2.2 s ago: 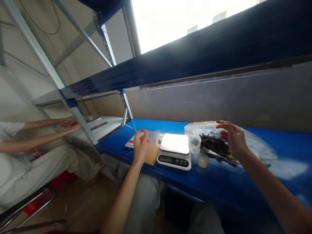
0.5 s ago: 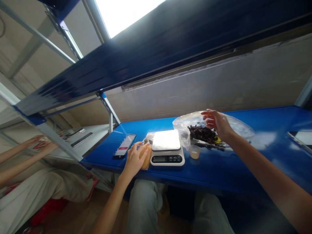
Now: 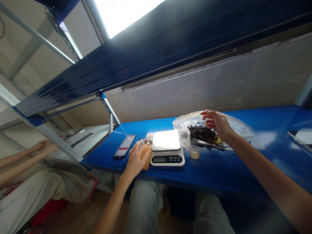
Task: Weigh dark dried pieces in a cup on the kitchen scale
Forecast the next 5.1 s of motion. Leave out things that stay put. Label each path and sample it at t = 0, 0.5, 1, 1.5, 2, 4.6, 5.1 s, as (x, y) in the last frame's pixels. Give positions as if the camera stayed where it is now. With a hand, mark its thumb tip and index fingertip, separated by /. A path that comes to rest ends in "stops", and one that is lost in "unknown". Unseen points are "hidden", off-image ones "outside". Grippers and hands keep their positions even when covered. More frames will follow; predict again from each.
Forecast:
left hand: (148, 151)/(149, 143) (149, 151)/(151, 145) (149, 151)/(152, 144) (154, 154)/(151, 143) (146, 140)/(147, 138) unknown
right hand: (205, 112)/(201, 115) (204, 112)/(201, 115) (203, 111)/(201, 115) (202, 113)/(199, 116) (201, 114)/(197, 117) outside/(165, 227) outside

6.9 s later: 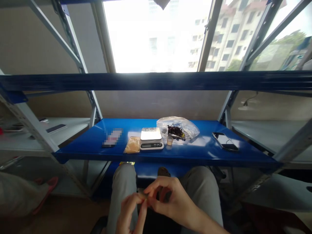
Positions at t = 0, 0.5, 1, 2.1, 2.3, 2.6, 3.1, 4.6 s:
small clear pouch of dark dried pieces: (144, 195) (163, 168) (169, 154) (177, 119) stops
right hand: (147, 203)/(142, 195) (169, 170)/(164, 164) (176, 156)/(173, 149) (180, 118)/(180, 119) (182, 117)/(182, 118) (182, 116)/(182, 119) (183, 116)/(183, 118) (180, 118)/(180, 119)

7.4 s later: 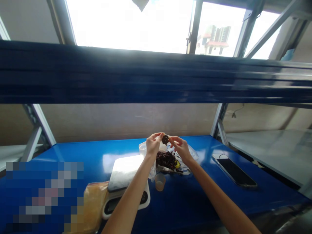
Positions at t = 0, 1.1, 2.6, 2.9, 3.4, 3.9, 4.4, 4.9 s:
small clear pouch of dark dried pieces: (165, 140) (167, 138) (166, 140) (170, 140) (167, 141) (172, 137) (172, 141) (172, 141)
left hand: (162, 133)/(163, 134) (166, 134)/(166, 134) (164, 133)/(162, 135) (168, 136)/(167, 138) (168, 135)/(168, 137) (166, 135)/(164, 134) (170, 135)/(170, 135) (169, 135)/(170, 135)
right hand: (170, 138)/(169, 139) (171, 137)/(170, 138) (172, 136)/(170, 137) (175, 135)/(173, 136) (171, 138)/(169, 137) (178, 133)/(176, 133) (176, 136)/(175, 135) (174, 137)/(174, 136)

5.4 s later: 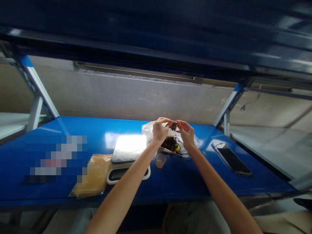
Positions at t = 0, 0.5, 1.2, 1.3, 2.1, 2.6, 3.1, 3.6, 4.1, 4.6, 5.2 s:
small clear pouch of dark dried pieces: (173, 126) (170, 126) (168, 126) (168, 124) (168, 125) (167, 125) (167, 124) (169, 127) stops
left hand: (171, 121)/(173, 121) (169, 120)/(168, 121) (170, 121)/(169, 122) (168, 119)/(167, 120) (168, 119)/(167, 120) (167, 117)/(166, 118) (164, 119)/(164, 120) (168, 122)/(168, 123) (169, 121)/(168, 123) (169, 121)/(167, 121) (169, 119)/(166, 120)
right hand: (177, 121)/(176, 121) (174, 122)/(172, 123) (171, 123)/(169, 123) (173, 122)/(171, 122) (173, 121)/(172, 122) (171, 123)/(173, 121) (173, 123)/(172, 124) (173, 122)/(173, 124) (174, 122)/(174, 123) (171, 124)/(172, 125) (174, 123)/(172, 123)

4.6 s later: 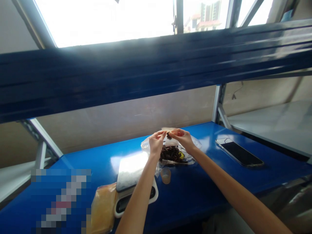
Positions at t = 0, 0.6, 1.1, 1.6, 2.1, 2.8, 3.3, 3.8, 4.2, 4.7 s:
small clear pouch of dark dried pieces: (168, 135) (169, 134) (169, 134) (168, 133) (158, 130) (162, 131) (162, 131) (160, 130) (159, 129) (161, 132)
left hand: (167, 131)/(165, 131) (166, 130)/(164, 131) (166, 130)/(165, 132) (166, 129)/(164, 127) (151, 130)/(150, 130) (161, 129)/(163, 130) (160, 129)/(163, 130) (156, 128)/(160, 128) (155, 127)/(158, 127) (160, 129)/(163, 129)
right hand: (169, 134)/(172, 134) (172, 132)/(171, 132) (171, 131)/(171, 131) (172, 130)/(172, 130) (169, 135)/(169, 135) (167, 138)/(162, 130) (167, 139)/(162, 130) (167, 138)/(162, 133) (169, 135)/(165, 130) (167, 138)/(162, 131)

